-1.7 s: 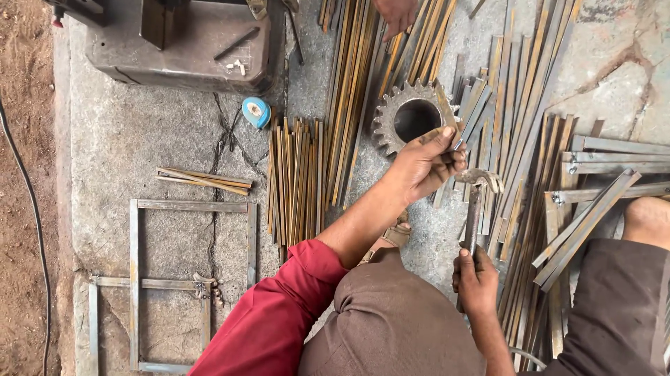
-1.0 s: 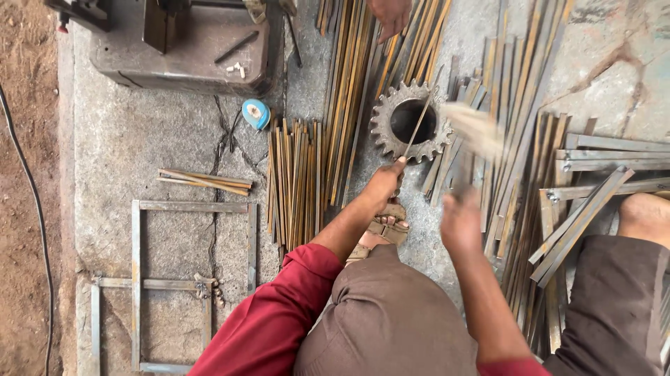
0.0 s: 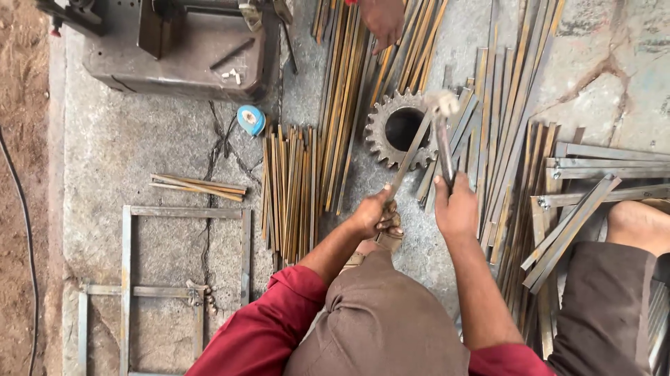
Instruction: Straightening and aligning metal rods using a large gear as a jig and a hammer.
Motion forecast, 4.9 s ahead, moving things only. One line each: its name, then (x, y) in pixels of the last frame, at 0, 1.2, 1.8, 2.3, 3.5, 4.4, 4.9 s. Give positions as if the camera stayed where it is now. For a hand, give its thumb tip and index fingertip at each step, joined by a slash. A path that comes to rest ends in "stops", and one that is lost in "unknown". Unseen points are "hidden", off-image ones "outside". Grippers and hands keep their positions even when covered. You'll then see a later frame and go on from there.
claw hammer with metal handle: (445, 148) (463, 234) (440, 152) (458, 154) (456, 222) (459, 176) (460, 170)
flat grey steel strip: (408, 159) (446, 139) (405, 155) (412, 150) (447, 133) (418, 153) (417, 158)
left hand: (389, 183)/(393, 206) (443, 150)/(457, 152) (395, 182)/(401, 194) (393, 179)/(399, 195) (443, 142)/(454, 154) (398, 184)/(407, 193) (401, 188)/(409, 195)
right hand: (438, 179)/(451, 183) (453, 261)/(455, 273) (442, 184)/(453, 184) (444, 188)/(452, 193) (445, 249)/(448, 257) (445, 203)/(453, 207) (451, 204)/(461, 212)

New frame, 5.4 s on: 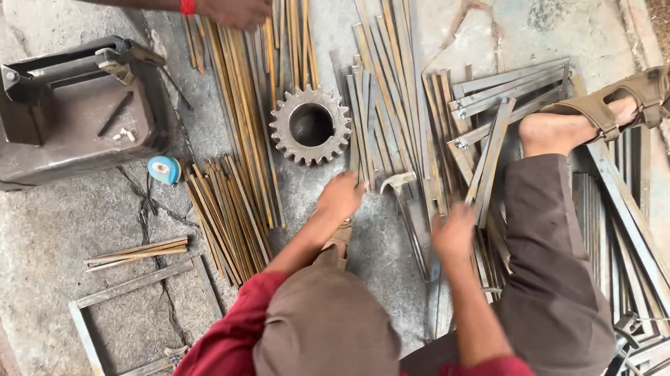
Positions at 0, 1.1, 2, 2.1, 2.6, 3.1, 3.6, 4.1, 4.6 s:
claw hammer with metal handle: (409, 222) (409, 222) (408, 163) (359, 158) (367, 145) (369, 138) (377, 140) (408, 209) (395, 222)
flat rusty steel strip: hidden (330, 147) (330, 150) (327, 158) (339, 165) (332, 168) (334, 163) (330, 163) (340, 148)
left hand: (365, 185)/(353, 180) (328, 176)/(339, 170) (328, 182)/(338, 188) (328, 185)/(337, 191) (332, 194)/(341, 207) (328, 204)/(338, 215) (330, 204)/(337, 213) (325, 175)/(345, 173) (339, 157)/(350, 165)
right hand: (437, 214)/(455, 202) (366, 189)/(367, 187) (388, 182)/(394, 172) (369, 176)/(378, 171) (372, 169)/(383, 167) (366, 177)/(378, 170) (363, 167)/(376, 156) (404, 238)/(410, 237) (394, 254)/(398, 252)

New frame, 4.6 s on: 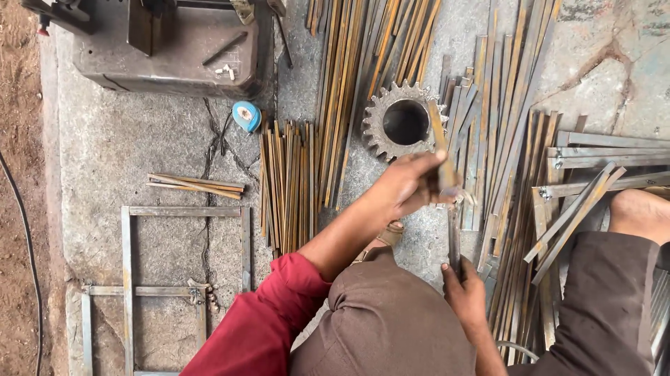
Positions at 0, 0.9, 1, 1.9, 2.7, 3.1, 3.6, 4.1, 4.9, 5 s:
claw hammer with metal handle: (453, 235) (448, 132) (452, 131) (451, 239) (450, 231) (497, 202) (482, 124) (470, 179) (451, 213) (453, 215)
flat rusty steel strip: (441, 144) (409, 150) (406, 149) (445, 140) (451, 139) (407, 143) (405, 141) (399, 162) (436, 120) (430, 125)
left hand: (437, 152)/(445, 164) (392, 180)/(395, 195) (391, 182)/(393, 196) (439, 152)/(454, 154) (448, 152)/(465, 144) (397, 186)/(393, 196) (391, 181)/(393, 194) (386, 176)/(402, 181) (431, 127)/(444, 133) (428, 137)/(443, 142)
right hand: (444, 266)/(447, 266) (458, 157)/(456, 167) (450, 161)/(463, 162) (444, 265)/(447, 272) (446, 262)/(454, 260) (479, 239)/(489, 236) (457, 163)/(474, 161) (455, 217)/(460, 223) (440, 249)/(446, 250) (442, 248)/(448, 249)

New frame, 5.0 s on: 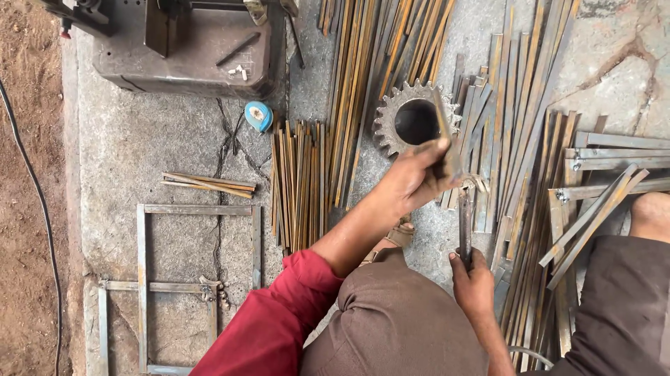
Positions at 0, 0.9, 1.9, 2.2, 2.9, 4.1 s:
claw hammer with metal handle: (465, 221) (475, 150) (510, 227) (510, 227) (505, 223) (457, 170)
flat rusty steel strip: (443, 131) (421, 149) (442, 205) (437, 150) (463, 127) (422, 133)
left hand: (440, 143)/(455, 148) (399, 182)/(407, 201) (443, 191)/(458, 205) (424, 201)/(427, 203) (460, 141)/(480, 138) (402, 167)/(411, 188)
right hand: (453, 255)/(459, 257) (458, 182)/(469, 182) (469, 192)/(468, 180) (429, 164)/(428, 168) (478, 254)/(511, 238) (449, 200)/(463, 200)

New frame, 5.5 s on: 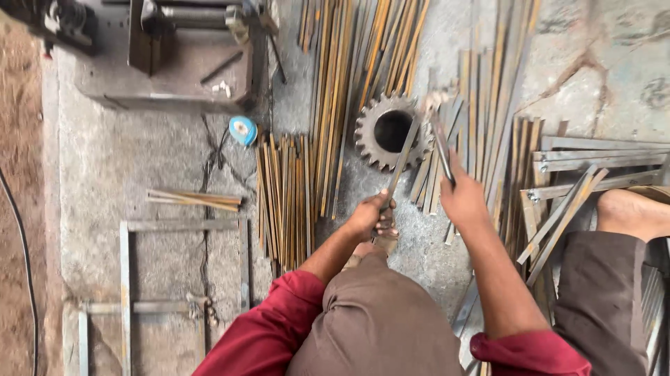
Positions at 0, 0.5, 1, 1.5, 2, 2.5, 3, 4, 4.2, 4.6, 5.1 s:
claw hammer with metal handle: (443, 149) (491, 245) (484, 240) (499, 203) (485, 215) (485, 215) (485, 215) (527, 192) (493, 158) (456, 145) (471, 185)
flat rusty steel strip: (401, 162) (434, 143) (433, 127) (454, 138) (444, 143) stops
flat rusty steel strip: (566, 217) (566, 217) (566, 217) (566, 217) (590, 192) (518, 168) (409, 156) (404, 140) (404, 141) (407, 143) (419, 148)
left hand: (384, 190)/(393, 206) (428, 149)/(436, 156) (429, 134)/(438, 143) (431, 182)/(430, 187) (402, 214)/(396, 206) (409, 213)/(408, 201) (403, 199)/(409, 190) (393, 185)/(393, 190) (393, 185)/(394, 192) (392, 189)/(390, 197) (412, 168)/(420, 184)
right hand: (452, 173)/(464, 144) (480, 271)/(495, 252) (477, 271)/(495, 255) (495, 238)/(516, 225) (559, 227)/(577, 222) (491, 214)/(493, 208) (435, 201)/(440, 190) (492, 227)/(493, 224) (460, 198)/(466, 189) (440, 179)/(446, 178) (460, 219)/(458, 231)

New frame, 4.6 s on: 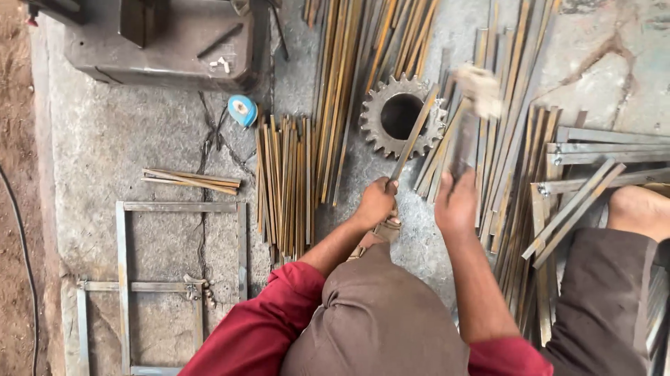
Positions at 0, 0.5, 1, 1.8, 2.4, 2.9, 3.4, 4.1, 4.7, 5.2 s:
claw hammer with metal handle: (464, 141) (476, 183) (514, 181) (441, 171) (453, 170) (462, 146) (468, 176) (467, 225) (490, 171) (444, 169)
flat rusty steel strip: (414, 136) (426, 142) (425, 133) (418, 145) (417, 155) (411, 164) (413, 172) (450, 135) (418, 135) (415, 144)
left hand: (395, 182)/(392, 191) (417, 163)/(425, 179) (414, 173)/(421, 180) (398, 171)/(404, 191) (395, 187)/(404, 204) (394, 196)/(402, 216) (392, 189)/(412, 195) (444, 142)/(465, 141) (401, 174)/(403, 189) (398, 169)/(405, 187)
right hand: (445, 175)/(452, 174) (463, 217)/(459, 228) (488, 227)/(484, 231) (441, 201)/(451, 204) (449, 198)/(458, 201) (465, 178)/(466, 180) (462, 213)/(461, 204) (463, 264)/(468, 253) (460, 203)/(473, 191) (439, 203)/(453, 197)

